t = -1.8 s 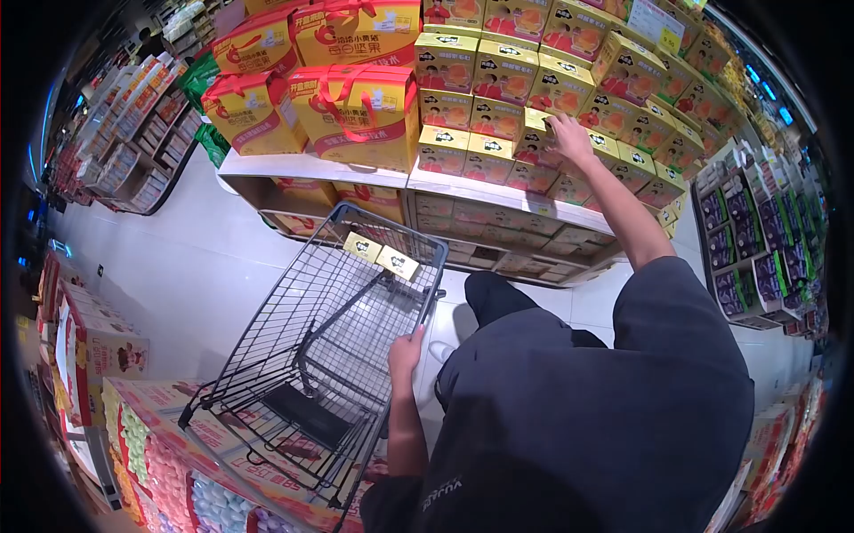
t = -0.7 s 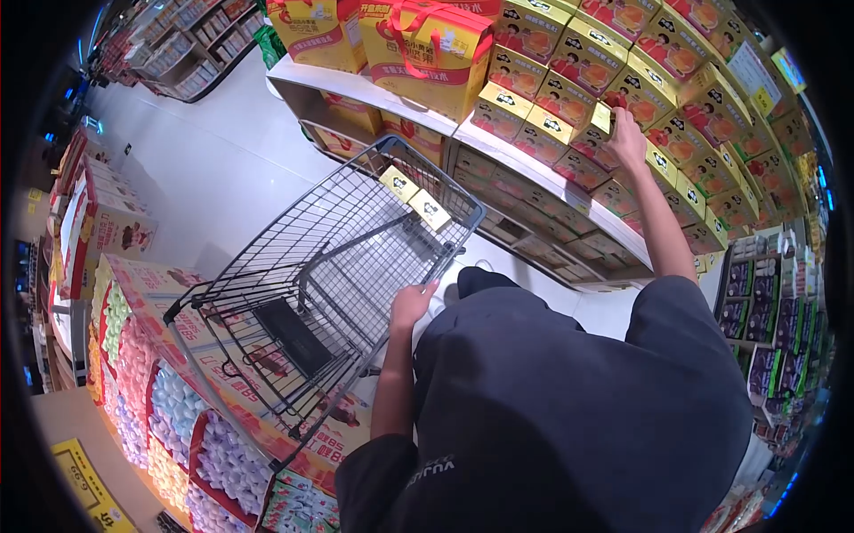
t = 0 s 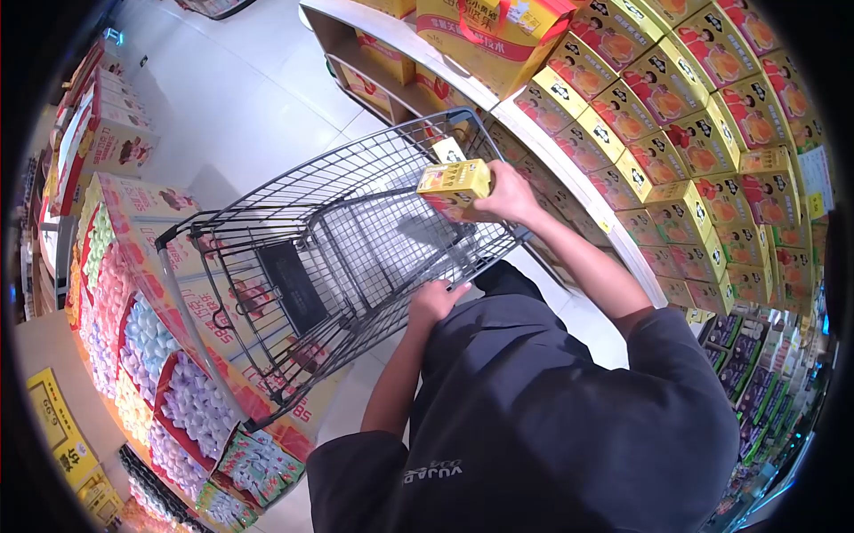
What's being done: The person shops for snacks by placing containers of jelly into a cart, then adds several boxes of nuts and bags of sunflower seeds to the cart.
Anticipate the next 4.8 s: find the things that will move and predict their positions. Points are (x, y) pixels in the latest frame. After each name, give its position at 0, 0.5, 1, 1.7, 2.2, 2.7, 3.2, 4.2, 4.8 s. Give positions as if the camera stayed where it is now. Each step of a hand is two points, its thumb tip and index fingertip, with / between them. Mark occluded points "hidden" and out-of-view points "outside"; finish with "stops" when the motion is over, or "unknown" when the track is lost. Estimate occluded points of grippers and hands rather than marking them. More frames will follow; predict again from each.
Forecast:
metal shopping cart: (340, 256) (344, 265) (361, 253) (369, 245) (364, 241) (360, 250) (356, 252) (374, 238) (370, 233)
yellow snack box: (454, 188) (443, 177) (438, 171) (452, 179) stops
yellow snack box: (677, 213) (677, 213) (677, 213) (666, 207) (667, 204) (602, 182) (467, 229) (473, 214) (468, 222)
left hand: (468, 288)/(447, 286) (472, 300)/(450, 304) (476, 299)/(454, 301) (476, 292)/(456, 293) (475, 291)/(458, 291) (478, 294)/(459, 294) (480, 294)/(459, 292) (478, 292)/(462, 296) (466, 286)/(453, 296)
right hand: (477, 203)/(490, 172) (424, 181)/(450, 164) (435, 180)/(438, 172) (684, 225)/(704, 209) (679, 226)/(698, 195) (624, 225)/(656, 192) (455, 228)/(472, 201) (520, 237)/(522, 236) (708, 267)/(731, 256)

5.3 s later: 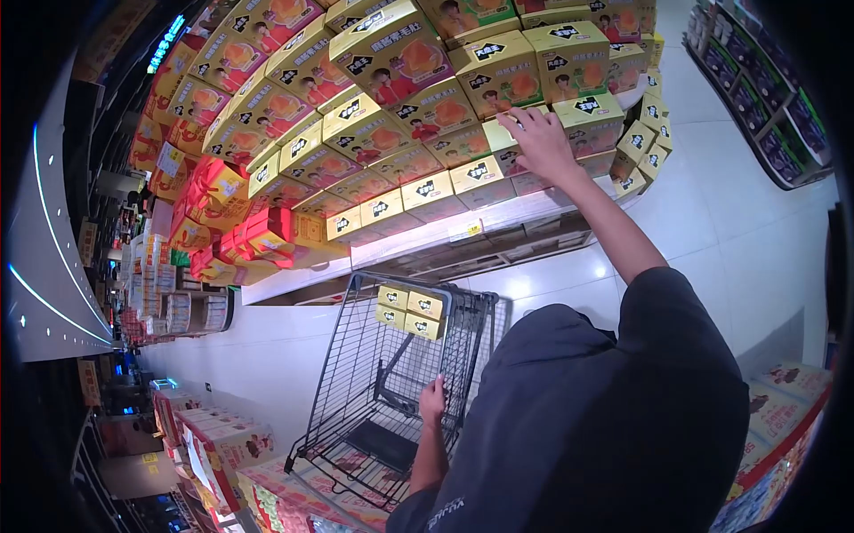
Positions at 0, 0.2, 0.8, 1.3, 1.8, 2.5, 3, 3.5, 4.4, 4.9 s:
metal shopping cart: (387, 386) (383, 393) (383, 393) (383, 393) (391, 404) (404, 403) (399, 391) stops
yellow snack box: (514, 139) (517, 145) (403, 315) (380, 398) (386, 370) (410, 330) (395, 334) stops
yellow snack box: (590, 124) (590, 124) (590, 124) (590, 124) (590, 124) (590, 124) (590, 124) (581, 125) (587, 131) (483, 247)
left hand: (438, 376)/(442, 386) (437, 375)/(442, 387) (414, 373)/(409, 365) (368, 407)/(380, 392) (375, 370)/(381, 365) (408, 332)/(407, 336) (419, 372)/(424, 372) (438, 389)/(439, 391) (438, 390)/(439, 393) (429, 385)/(427, 382)
right hand: (525, 157)/(502, 121) (522, 167)/(498, 128) (402, 328)/(400, 289) (379, 409)/(360, 394) (422, 401)/(433, 395) (435, 417)/(444, 412) (431, 408)/(432, 405) (590, 132)/(587, 106) (596, 146)/(589, 104) (476, 281)/(478, 232)

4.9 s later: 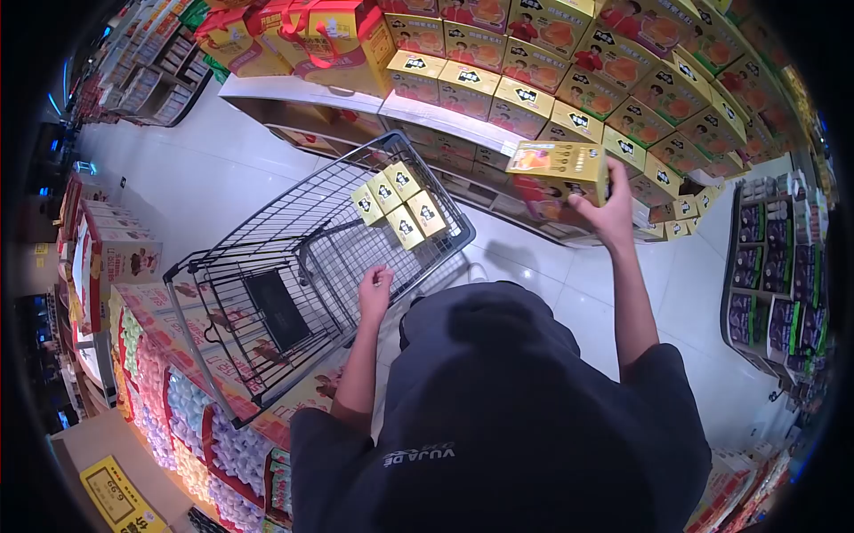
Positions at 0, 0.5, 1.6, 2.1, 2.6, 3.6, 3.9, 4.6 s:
metal shopping cart: (320, 273) (320, 273) (321, 275) (317, 268) (311, 271) (258, 239) (244, 226) (218, 210)
yellow snack box: (558, 177) (349, 265) (394, 241) stops
left hand: (392, 273)/(387, 269) (341, 265)/(343, 251) (381, 244)/(380, 242) (361, 299)/(360, 312) (351, 305)/(353, 310) (273, 281)/(272, 286) (247, 266)/(247, 272) (207, 243)/(208, 249)
right hand: (570, 197)/(595, 162) (352, 292)/(348, 250) (387, 300)/(397, 288) (412, 284)/(395, 271) (440, 252)/(428, 250) (345, 259)/(350, 256) (310, 247)/(318, 245) (249, 233)/(257, 230)

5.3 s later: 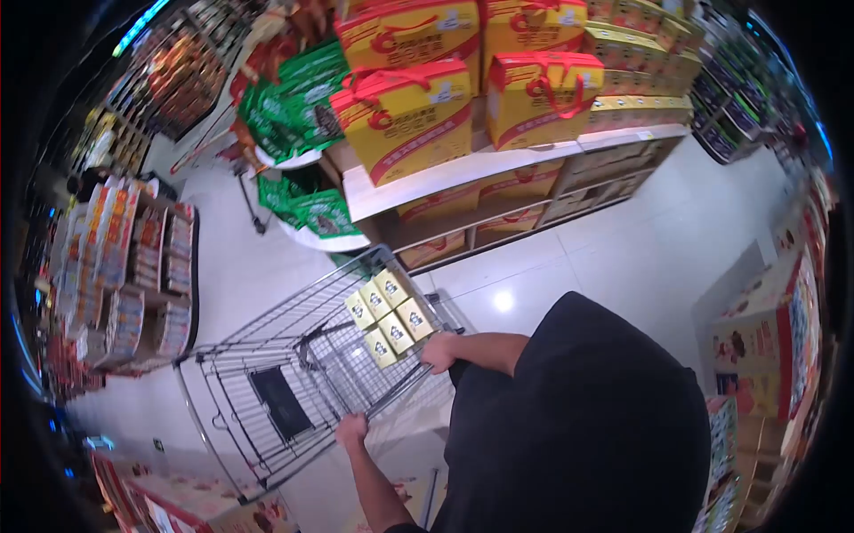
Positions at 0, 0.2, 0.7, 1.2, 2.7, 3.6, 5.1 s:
metal shopping cart: (320, 370) (311, 360) (301, 336) (283, 324) (223, 326) (223, 326) (235, 316)
green sunflower seed bag: (327, 213) (327, 213) (327, 213) (327, 213) (317, 215) (304, 238) (298, 341)
left hand: (361, 415)/(359, 421) (340, 415)/(337, 421) (303, 406)/(301, 413) (293, 375)/(294, 381) (245, 346)/(247, 348) (255, 342)/(258, 342) (280, 351)/(283, 349)
right hand: (435, 372)/(433, 363) (411, 380)/(413, 368) (357, 376)/(362, 360) (329, 365)/(331, 352) (281, 199)/(283, 194) (277, 216)/(280, 213) (287, 332)/(289, 330)

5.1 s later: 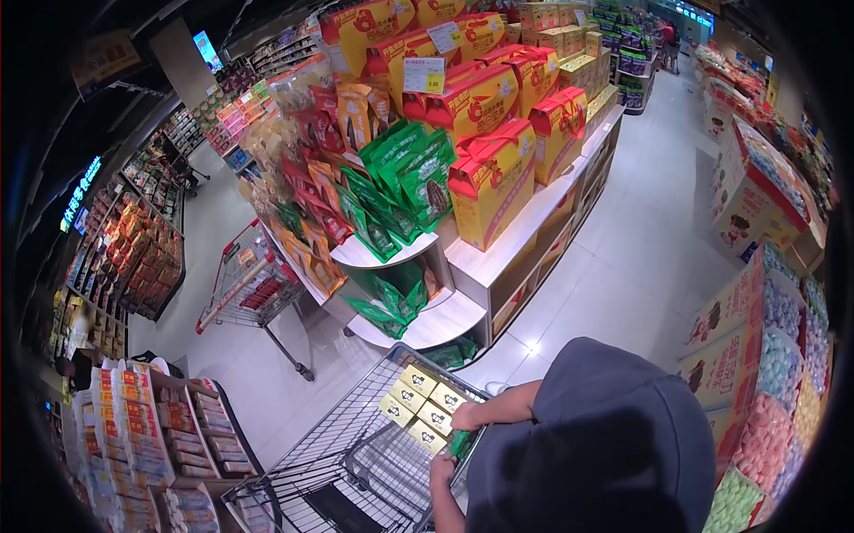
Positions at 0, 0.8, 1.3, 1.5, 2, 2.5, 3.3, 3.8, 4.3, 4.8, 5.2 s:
metal shopping cart: (367, 460) (359, 477) (366, 478) (372, 478) (376, 479) (374, 480) (399, 431) (390, 427) (378, 427) (381, 417) (379, 407)
green sunflower seed bag: (460, 441) (456, 439) (446, 427) stops
green sunflower seed bag: (368, 224) (368, 224) (368, 224) (369, 239) (375, 241) (370, 233) (368, 224) stops
left hand: (456, 459)/(453, 456) (455, 463)/(452, 464) (445, 460)/(442, 456) (438, 458)/(440, 456) (441, 464)/(440, 460) (449, 453)/(447, 449) (426, 439)/(425, 439) (413, 459)/(408, 457) (416, 453)/(410, 454) (446, 436)/(441, 440) (450, 427)/(446, 431)
right hand: (467, 428)/(465, 426) (459, 428)/(461, 429) (353, 231)/(350, 209) (351, 219)/(347, 198) (362, 221)/(354, 212) (365, 220)/(354, 207) (533, 369)/(525, 368) (485, 399)/(480, 387) (460, 381)/(456, 374) (444, 372)/(440, 366) (439, 373)/(438, 368)

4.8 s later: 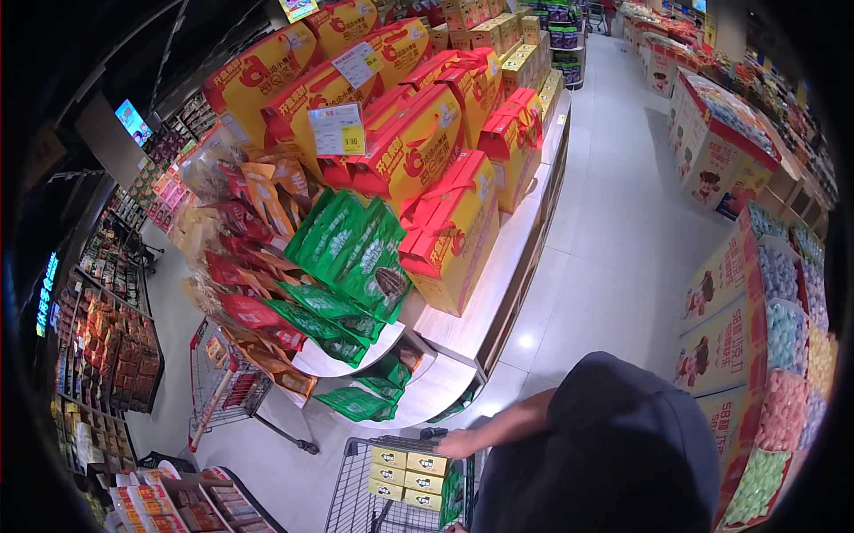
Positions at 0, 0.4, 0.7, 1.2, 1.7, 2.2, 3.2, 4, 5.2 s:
metal shopping cart: (398, 496) (393, 489) (386, 516) outside outside outside outside outside (386, 510)
green sunflower seed bag: (320, 330) (320, 330) (320, 330) (320, 330) (314, 324) (339, 403) outside (392, 508) (379, 507)
left hand: (468, 503)/(464, 505) (469, 496)/(466, 497) (452, 513)/(454, 515) (442, 511)/(449, 515) (442, 510)/(448, 512) (442, 512)/(447, 512) outside (385, 522)/(386, 524) (379, 520)/(374, 515)
right hand: (449, 458)/(444, 451) (444, 461)/(442, 456) (435, 452)/(434, 449) (302, 395)/(297, 381) (299, 338)/(304, 319) (309, 411)/(305, 397) (385, 532)/(381, 527) (451, 505)/(453, 500) (302, 348)/(303, 303)

